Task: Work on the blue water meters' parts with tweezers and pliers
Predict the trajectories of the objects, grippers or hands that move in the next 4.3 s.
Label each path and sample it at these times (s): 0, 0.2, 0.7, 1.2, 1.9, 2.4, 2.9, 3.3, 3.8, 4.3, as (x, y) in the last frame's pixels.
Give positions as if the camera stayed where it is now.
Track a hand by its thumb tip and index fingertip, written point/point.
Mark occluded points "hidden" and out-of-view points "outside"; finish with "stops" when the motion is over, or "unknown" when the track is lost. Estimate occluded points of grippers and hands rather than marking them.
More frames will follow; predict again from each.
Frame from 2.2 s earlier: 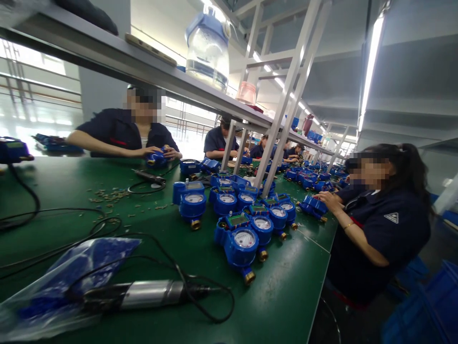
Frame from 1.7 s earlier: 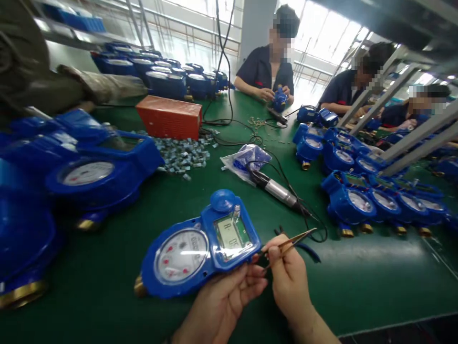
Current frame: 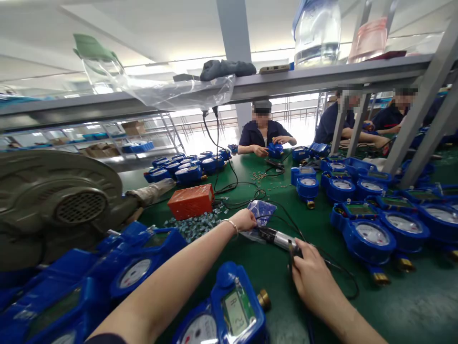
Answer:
brass-colored tweezers: (291, 254) (283, 247) (304, 233) (304, 235) (302, 235) (302, 234) (304, 235) (303, 236) (304, 236) (310, 235)
silver and black electric screwdriver: (285, 243) (284, 242) (306, 232) (308, 234) (306, 233) (308, 233) (308, 233) (307, 234) (308, 235) (312, 235)
clear plastic bag of blue caps: (259, 215) (259, 216) (259, 216) (258, 215) (262, 214) (257, 206) (253, 211) (251, 223) stops
left hand: (260, 224)/(257, 225) (257, 224)/(254, 224) (256, 217)/(254, 217) (254, 206)/(252, 209) (263, 240)/(264, 211) (252, 201)/(249, 199) (251, 206)/(249, 202) (233, 227)/(232, 221) (234, 228)/(232, 223) (197, 293)/(213, 280)
right hand: (294, 268)/(289, 268) (289, 255)/(288, 256) (307, 246)/(305, 248) (308, 247)/(307, 250) (309, 247)/(307, 250) (308, 246)/(307, 249) (309, 248)/(309, 252) (309, 250)/(310, 253) (312, 251)/(312, 254) (313, 249)/(314, 250)

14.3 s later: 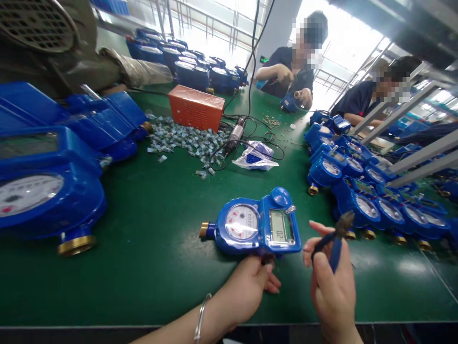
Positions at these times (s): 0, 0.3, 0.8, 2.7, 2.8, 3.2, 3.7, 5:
blue-handled cutting pliers: (335, 242) (306, 232) (307, 232) hidden hidden hidden hidden (325, 303)
left hand: (272, 265)/(277, 267) (234, 295)/(249, 288) (258, 212)/(254, 176) (236, 288)/(247, 280) (236, 289)/(250, 281) (242, 293)/(248, 281) (244, 300)/(252, 307) (240, 297)/(260, 297)
right hand: (322, 258)/(322, 235) (292, 238)/(295, 222) (298, 242)/(299, 222) unknown

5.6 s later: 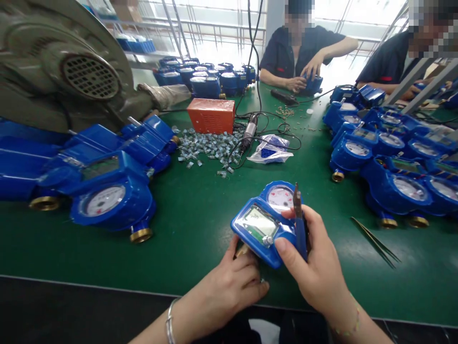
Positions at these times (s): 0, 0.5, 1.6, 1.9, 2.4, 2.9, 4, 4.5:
blue water meter: (267, 220) (264, 223) (280, 209) (279, 210) (281, 210) (292, 223) (297, 219) (296, 218)
brass-colored tweezers: (375, 242) (375, 242) (372, 237) (376, 272) (290, 291) (328, 291) (321, 272) (313, 265)
blue-handled cutting pliers: (299, 222) (298, 228) (334, 208) stops
left hand: (258, 291)/(273, 296) (215, 160)/(211, 147) (260, 227)/(273, 196) (258, 224)/(260, 184) (256, 221)/(255, 190) (277, 246)/(257, 212) (275, 241)/(300, 246) (276, 240)/(296, 247)
right hand: (280, 243)/(292, 213) (280, 244)/(289, 215) (375, 248)/(373, 239) (372, 275)/(371, 257) (301, 280)/(306, 281) (330, 284)/(339, 282) (323, 278)/(324, 273) (314, 271)/(311, 269)

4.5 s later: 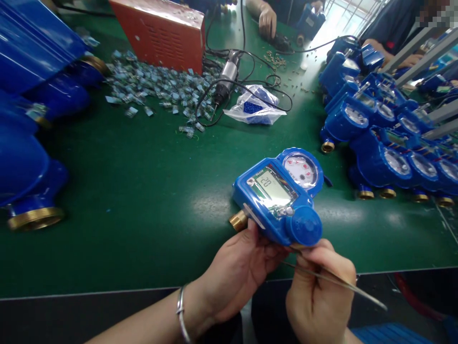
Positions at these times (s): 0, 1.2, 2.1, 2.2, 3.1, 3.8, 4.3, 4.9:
blue water meter: (282, 194) (281, 186) (281, 189) (281, 189) (281, 188) (281, 188) (283, 192) (273, 182)
brass-colored tweezers: (336, 279) (342, 272) (344, 261) (343, 263) (332, 243) (338, 257) (332, 258) (377, 153)
left hand: (255, 219)/(281, 228) (258, 222)/(281, 225) (260, 223)/(280, 223) (261, 223)/(279, 224) (261, 222)/(285, 226) (262, 223)/(280, 223) (262, 224)/(282, 227) (299, 236)/(301, 229)
right hand: (304, 257)/(304, 258) (310, 252)/(322, 251) (321, 250)/(333, 248) (316, 251)/(329, 251) (315, 239)/(316, 235) (316, 249)/(326, 248) (318, 252)/(325, 250) (379, 150)/(374, 151)

